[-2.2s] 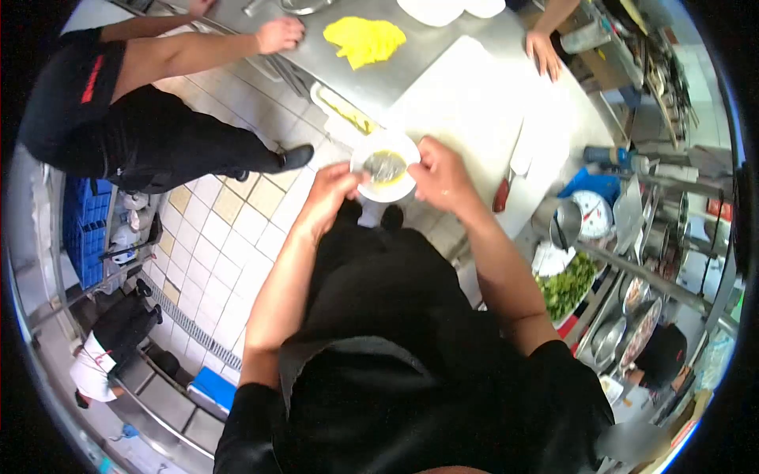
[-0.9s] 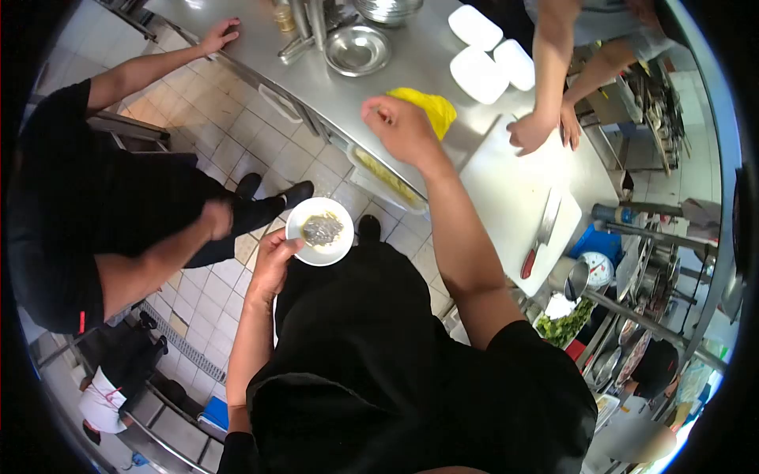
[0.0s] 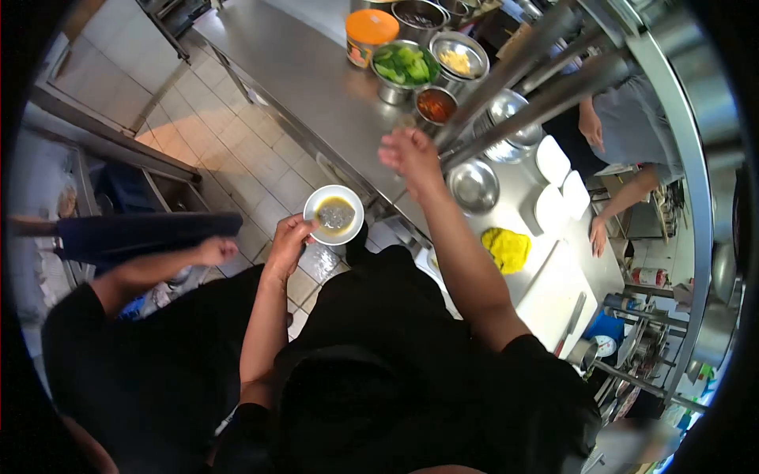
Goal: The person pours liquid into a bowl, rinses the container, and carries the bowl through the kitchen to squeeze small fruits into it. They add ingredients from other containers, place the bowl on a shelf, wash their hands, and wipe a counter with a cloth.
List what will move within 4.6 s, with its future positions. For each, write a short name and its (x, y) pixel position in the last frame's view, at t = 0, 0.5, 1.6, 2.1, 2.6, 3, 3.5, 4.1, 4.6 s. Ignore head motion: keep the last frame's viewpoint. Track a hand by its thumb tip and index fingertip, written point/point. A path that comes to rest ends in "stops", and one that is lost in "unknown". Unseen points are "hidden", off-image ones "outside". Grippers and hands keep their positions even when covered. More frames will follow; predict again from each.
small white bowl: (333, 214) (281, 120) (320, 74) (275, 82) (253, 74) (241, 74) (279, 69) (321, 66) (336, 69)
metal bowl of leafy greens: (404, 65) (401, 60) (368, 14) stops
small metal spoon: hidden hidden hidden hidden hidden hidden hidden (400, 77) (353, 59)
left hand: (312, 219)/(320, 221) (264, 122)/(271, 127) (306, 71)/(304, 77) (263, 78)/(267, 84) (240, 71)/(245, 76) (229, 71)/(235, 77) (267, 63)/(271, 70) (309, 62)/(305, 71) (323, 65)/(321, 73)
right hand: (400, 130)/(396, 134) (417, 80)/(417, 84) (394, 31)/(395, 40) (424, 39)/(417, 40) (407, 56)/(411, 57) (404, 76)/(409, 77) (405, 83)/(407, 86) (407, 79)/(407, 81) (369, 59)/(366, 60)

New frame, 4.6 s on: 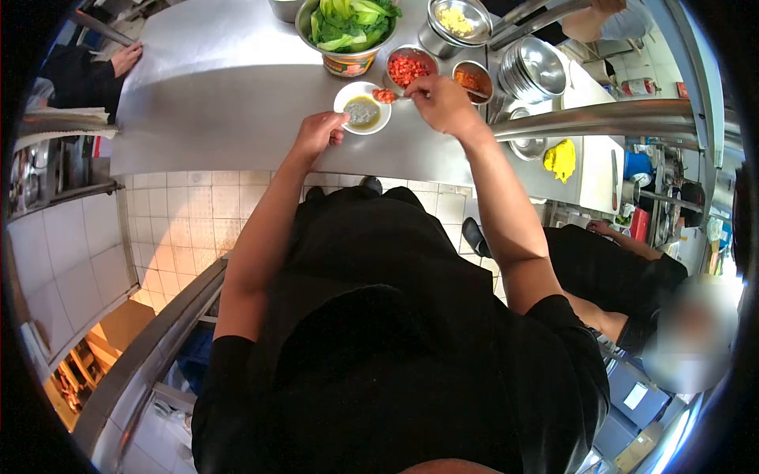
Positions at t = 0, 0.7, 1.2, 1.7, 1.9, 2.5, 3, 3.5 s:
small white bowl: (362, 108) (358, 112) (302, 147) (279, 162) (278, 162) (371, 162) (487, 220) (513, 237)
metal bowl of leafy greens: (347, 23) (347, 23) (349, 21) (425, 43) (427, 61) stops
small metal spoon: (395, 96) (413, 77) hidden hidden hidden hidden hidden hidden
left hand: (345, 113)/(345, 121) (340, 116)/(340, 124) (284, 154)/(291, 154) (260, 170)/(268, 168) (260, 170)/(269, 168) (349, 153)/(354, 158) (482, 212)/(475, 215) (510, 229)/(501, 230)
right hand: (420, 91)/(412, 90) (430, 80)/(422, 78) (392, 26)/(390, 40) (452, 64)/(444, 67) (448, 80)/(440, 82) (459, 154)/(453, 154) (492, 244)/(493, 236) (524, 261)/(523, 253)

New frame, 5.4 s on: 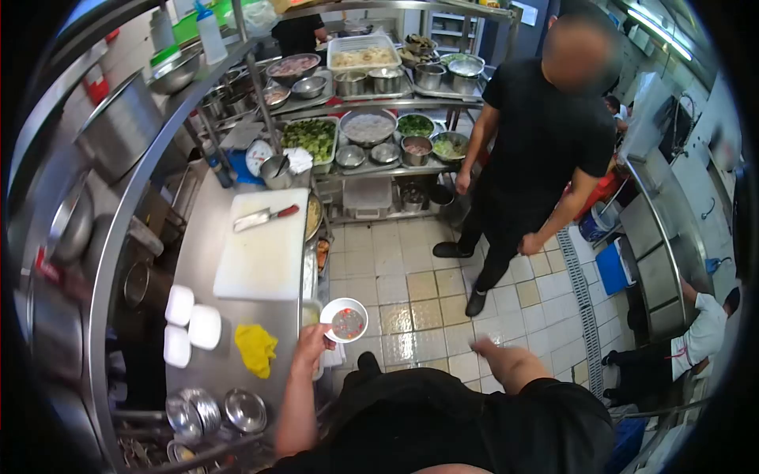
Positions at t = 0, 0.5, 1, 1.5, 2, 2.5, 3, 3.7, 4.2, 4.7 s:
small white bowl: (344, 320) (360, 74) outside outside outside outside outside hidden hidden hidden
left hand: (326, 322)/(333, 327) (347, 63)/(352, 71) outside outside outside outside outside (531, 54)/(531, 57) unknown
right hand: (463, 340)/(468, 338) (472, 340)/(473, 343) (480, 227)/(479, 231) (504, 96)/(502, 99) outside (502, 8)/(498, 8) (523, 72)/(524, 73) (566, 167)/(564, 174) unknown

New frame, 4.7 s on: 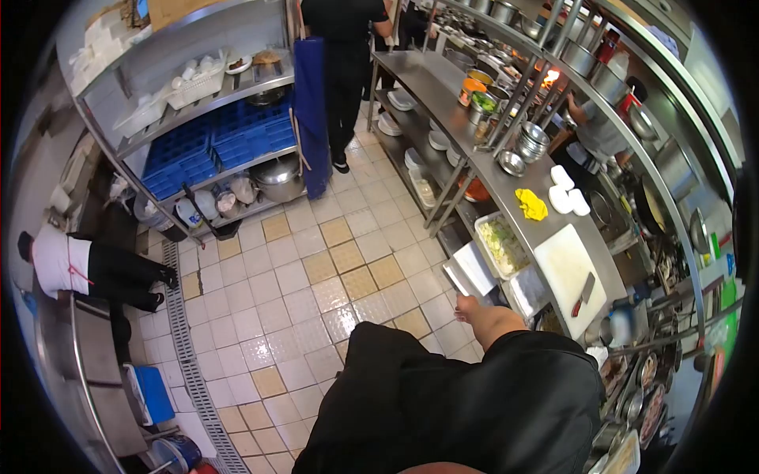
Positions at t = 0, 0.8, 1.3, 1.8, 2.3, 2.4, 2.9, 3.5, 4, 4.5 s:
left hand: outside/(197, 472) (220, 389)/(212, 387) (207, 394)/(210, 397) (152, 393)/(161, 398) (144, 390)/(153, 397) (135, 390)/(143, 395) (108, 390)/(115, 397) (108, 340)/(114, 348) (71, 249)/(72, 250) (27, 279)/(30, 279)
right hand: (456, 291)/(457, 299) (345, 255)/(352, 263) (269, 234)/(279, 243) (239, 261)/(253, 270) (178, 243)/(192, 254) (152, 258)/(163, 259) (70, 322)/(75, 326) (76, 277)/(81, 282) (89, 248)/(96, 253) (90, 221)/(94, 224)

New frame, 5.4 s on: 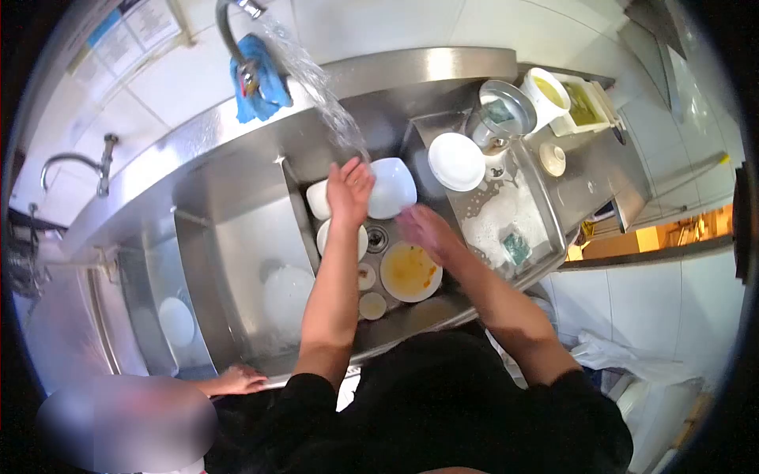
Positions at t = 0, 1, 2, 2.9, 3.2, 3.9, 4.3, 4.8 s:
left hand: (334, 162)/(354, 159) (365, 207)/(371, 202) (370, 414)/(366, 412) (486, 457)/(493, 453) (484, 463)/(487, 461) outside outside outside
right hand: (413, 206)/(402, 208) (379, 191)/(374, 195) (310, 211)/(309, 206) (370, 437)/(373, 434) (364, 462)/(365, 461) outside outside outside

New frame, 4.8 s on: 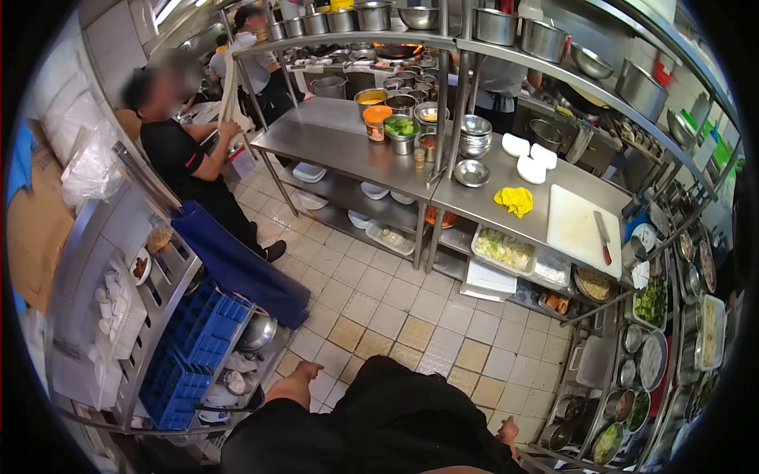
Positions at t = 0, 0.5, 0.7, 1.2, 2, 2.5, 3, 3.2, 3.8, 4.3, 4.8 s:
yellow cloth: (514, 200) (514, 200) (514, 200) (514, 200) (534, 195) (574, 214) (579, 219) (583, 289) (622, 218) (613, 241) (576, 192)
left hand: (323, 364)/(321, 365) (337, 367)/(335, 376) (344, 338)/(343, 350) (379, 253)/(378, 267) (381, 320)/(374, 327) (383, 300)/(379, 310) (391, 303)/(389, 311) (400, 323)/(397, 331) (418, 291)/(408, 300) (396, 396)/(392, 396) (438, 302)/(434, 307)
right hand: (511, 412)/(503, 419) (513, 396)/(501, 405) (519, 380)/(507, 388) (532, 318)/(526, 325) (538, 198)/(544, 190) (581, 216)/(582, 208) (582, 228)/(581, 217) (591, 287)/(585, 282) (628, 222)/(629, 215) (617, 242)/(617, 242) (581, 191)/(580, 187)

